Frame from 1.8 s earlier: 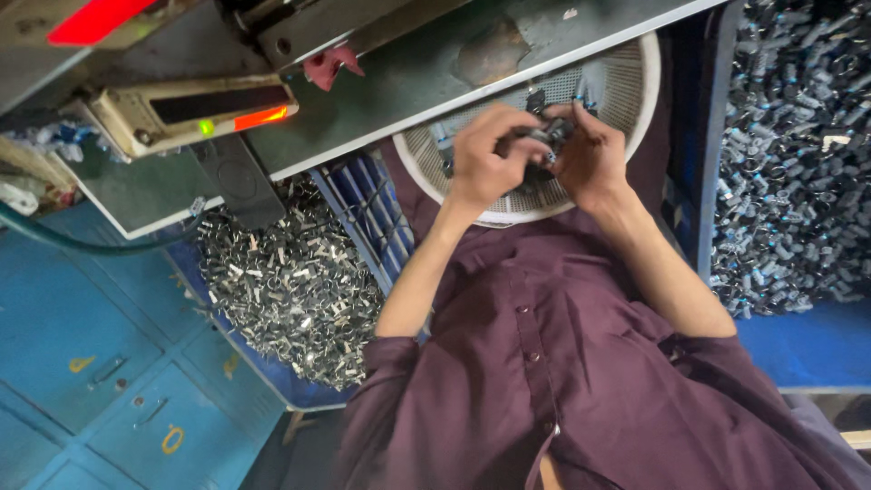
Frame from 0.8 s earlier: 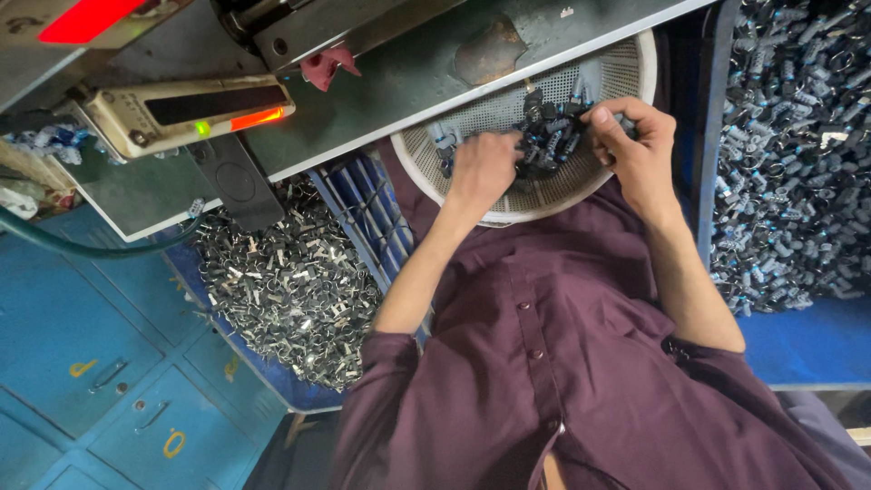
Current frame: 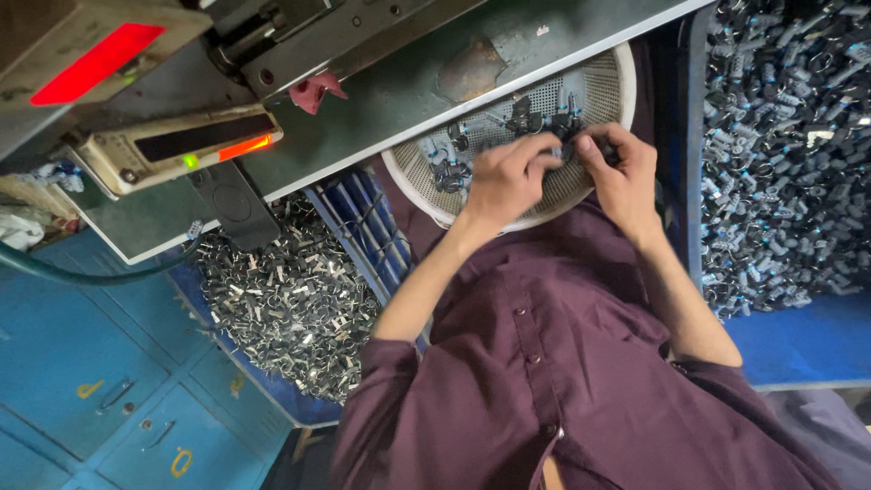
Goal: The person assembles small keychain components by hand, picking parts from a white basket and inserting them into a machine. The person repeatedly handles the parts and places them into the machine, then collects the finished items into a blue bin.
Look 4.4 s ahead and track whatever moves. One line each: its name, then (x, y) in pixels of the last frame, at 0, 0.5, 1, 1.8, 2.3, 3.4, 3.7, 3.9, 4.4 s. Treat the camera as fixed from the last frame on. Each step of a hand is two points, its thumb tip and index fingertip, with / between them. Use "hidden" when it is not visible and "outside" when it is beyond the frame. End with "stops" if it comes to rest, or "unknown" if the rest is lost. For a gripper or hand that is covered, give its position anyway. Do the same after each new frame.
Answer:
small grey-blue cylindrical part: hidden hidden hidden (469, 173) (496, 165) hidden hidden hidden hidden
small grey-blue cylindrical part: hidden hidden hidden hidden hidden (438, 191) (446, 196) (451, 176) (483, 126)
black metal clips: hidden hidden hidden hidden (456, 203) (407, 197) (422, 214) (418, 216) hidden
left hand: (551, 157)/(558, 141) (471, 178)/(471, 164) (461, 174)/(458, 147) (483, 191)/(464, 164) (468, 192)/(461, 179) (428, 194)/(419, 181) (439, 199)/(428, 194) (441, 199)/(423, 201) (296, 330)/(323, 328)
right hand: (582, 139)/(577, 142) (642, 116)/(621, 123) outside (489, 188)/(488, 175) (510, 159)/(525, 141) (446, 98)/(429, 89) (454, 190)/(447, 179) (459, 172)/(456, 153) (486, 124)/(500, 118)

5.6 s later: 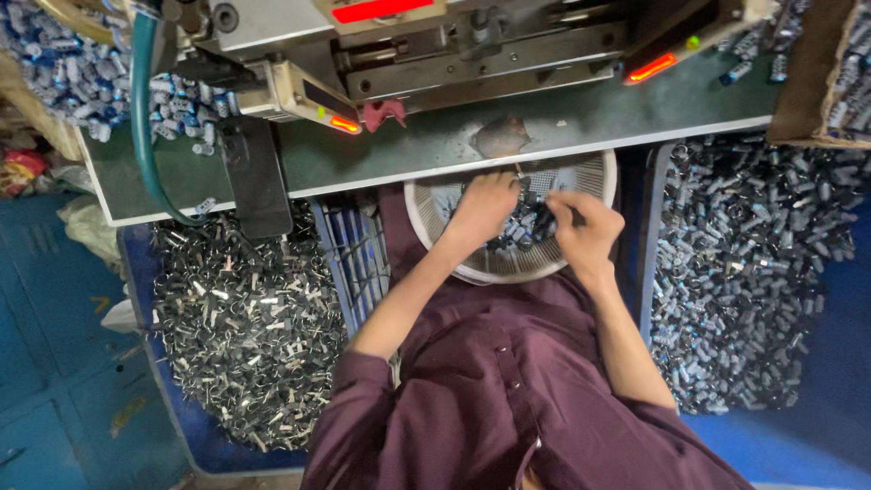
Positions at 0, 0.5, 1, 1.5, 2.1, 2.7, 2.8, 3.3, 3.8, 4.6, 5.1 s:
small grey-blue cylindrical part: hidden (512, 219) (520, 216) (524, 85) hidden hidden hidden hidden hidden hidden hidden
small grey-blue cylindrical part: hidden hidden hidden hidden hidden (484, 223) (493, 218) (478, 23) hidden hidden hidden
small grey-blue cylindrical part: hidden hidden hidden hidden hidden hidden hidden hidden hidden (547, 196) (548, 83)
black metal clips: hidden hidden (485, 226) (455, 245) (452, 244) (449, 243) (450, 244) hidden hidden (465, 230) hidden
left hand: (503, 203)/(511, 189) (494, 232)/(509, 218) (504, 226)/(502, 216) (439, 229)/(450, 252) (418, 229)/(439, 248) (468, 235)/(464, 228) (466, 245)/(462, 238) (473, 201)/(471, 186) (474, 206)/(475, 188) (487, 231)/(482, 225) (506, 198)/(503, 192)
right hand: (554, 196)/(554, 189) (522, 220)/(519, 209) (523, 215)/(549, 206) (529, 86)/(539, 73) (490, 210)/(477, 178) (489, 223)/(510, 213) (490, 220)/(513, 209) (520, 43)/(515, 30) (528, 61)/(495, 40) (543, 197)/(563, 197) (548, 91)/(575, 75)

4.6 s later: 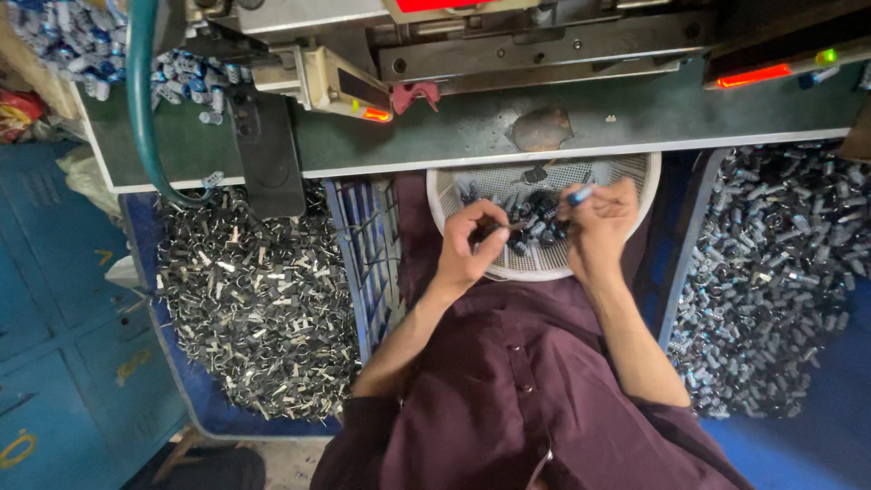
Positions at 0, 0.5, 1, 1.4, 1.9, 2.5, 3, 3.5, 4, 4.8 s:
small grey-blue cylindrical part: (580, 196) (604, 77) hidden hidden hidden hidden hidden hidden hidden hidden
small grey-blue cylindrical part: hidden hidden hidden hidden (543, 215) (538, 224) (507, 237) (583, 176) hidden hidden
black metal clips: hidden hidden hidden hidden hidden (505, 229) (481, 255) (480, 240) (442, 245) (416, 226)
left hand: (514, 230)/(508, 223) (531, 190)/(529, 183) (265, 274)/(308, 290) (455, 257)/(481, 255) (505, 241)/(499, 218) (522, 233)/(517, 221) (507, 248)/(490, 250) (501, 265)/(486, 240) (464, 242)/(459, 234) (442, 225)/(428, 215)
right hand: (575, 196)/(596, 199) (603, 85)/(639, 71) unknown

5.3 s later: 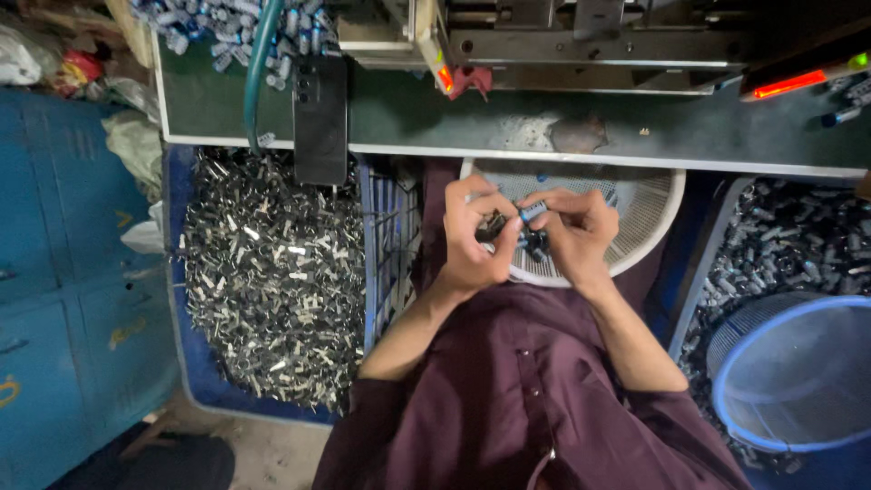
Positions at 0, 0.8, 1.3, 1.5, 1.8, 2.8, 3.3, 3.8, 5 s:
small grey-blue cylindrical part: (532, 212) (574, 187) hidden hidden hidden hidden hidden hidden hidden
small grey-blue cylindrical part: hidden hidden (587, 228) (633, 203) outside hidden hidden hidden hidden
small grey-blue cylindrical part: hidden hidden hidden hidden hidden (548, 221) (563, 215) (625, 112) hidden
black metal clips: hidden hidden hidden hidden hidden (514, 224) (512, 236) (478, 241) (490, 228)
left hand: (519, 219)/(504, 205) (500, 245)/(491, 218) (520, 237)/(527, 216) (520, 245)/(534, 211) (506, 239)/(519, 228) (530, 225)/(525, 212) (534, 233)/(530, 221) (470, 217)/(487, 226) (509, 226)/(507, 217)
right hand: (541, 205)/(557, 201) (567, 192)/(592, 172) (586, 244)/(589, 225) (638, 216)/(657, 199) outside (561, 223)/(577, 216) (553, 218)/(581, 207) (623, 107)/(654, 99) (528, 225)/(544, 199)

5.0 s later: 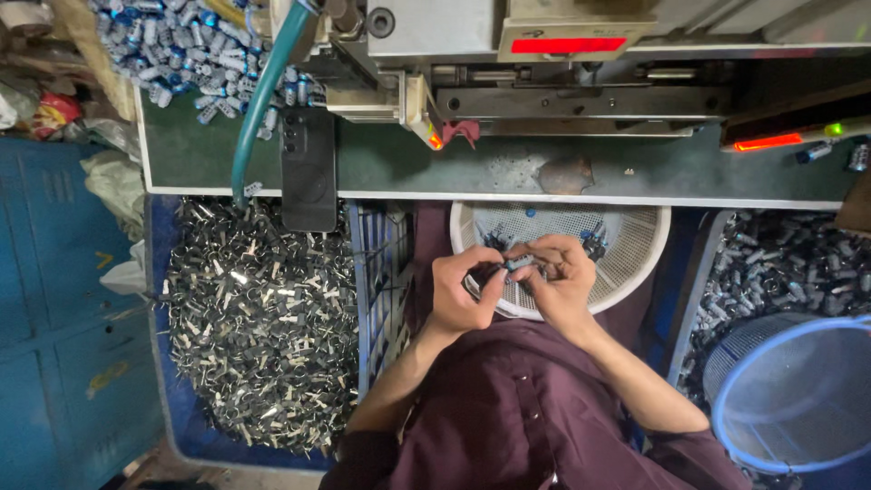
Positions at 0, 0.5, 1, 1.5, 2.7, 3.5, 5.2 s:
small grey-blue cylindrical part: (519, 263) (608, 145) hidden hidden hidden hidden hidden
left hand: (503, 269)/(500, 260) (457, 320)/(476, 308) (437, 260)/(443, 258) (479, 258)/(478, 254) (546, 282)/(543, 267) (539, 275)/(552, 265) (503, 258)/(506, 248)
right hand: (520, 262)/(535, 238) (613, 152)/(634, 144) (595, 173)/(573, 177) (519, 233)/(518, 227) (537, 277)/(532, 275) (536, 278)/(530, 264) (626, 135)/(616, 129)

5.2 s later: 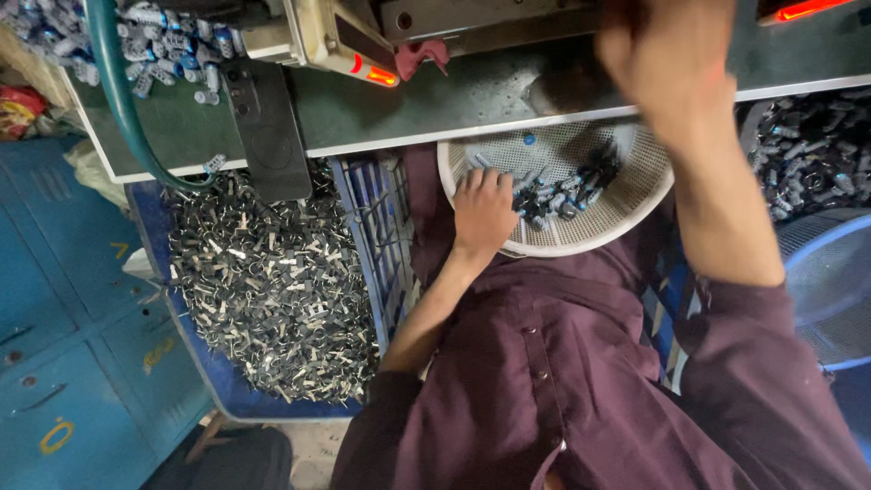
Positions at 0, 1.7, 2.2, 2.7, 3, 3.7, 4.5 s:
small grey-blue cylindrical part: hidden hidden (508, 209) (518, 195) (565, 140) hidden hidden
left hand: (505, 197)/(507, 184) (454, 226)/(476, 235) (494, 216)/(488, 199) (462, 247)/(467, 226) (449, 232)/(447, 210) (534, 181)/(534, 172) (537, 194)/(546, 177)
right hand: (632, 31)/(619, 24) outside (514, 206)/(515, 191) (522, 185)/(531, 179) (567, 138)/(596, 126) (631, 25)/(622, 14) (553, 215)/(569, 179)

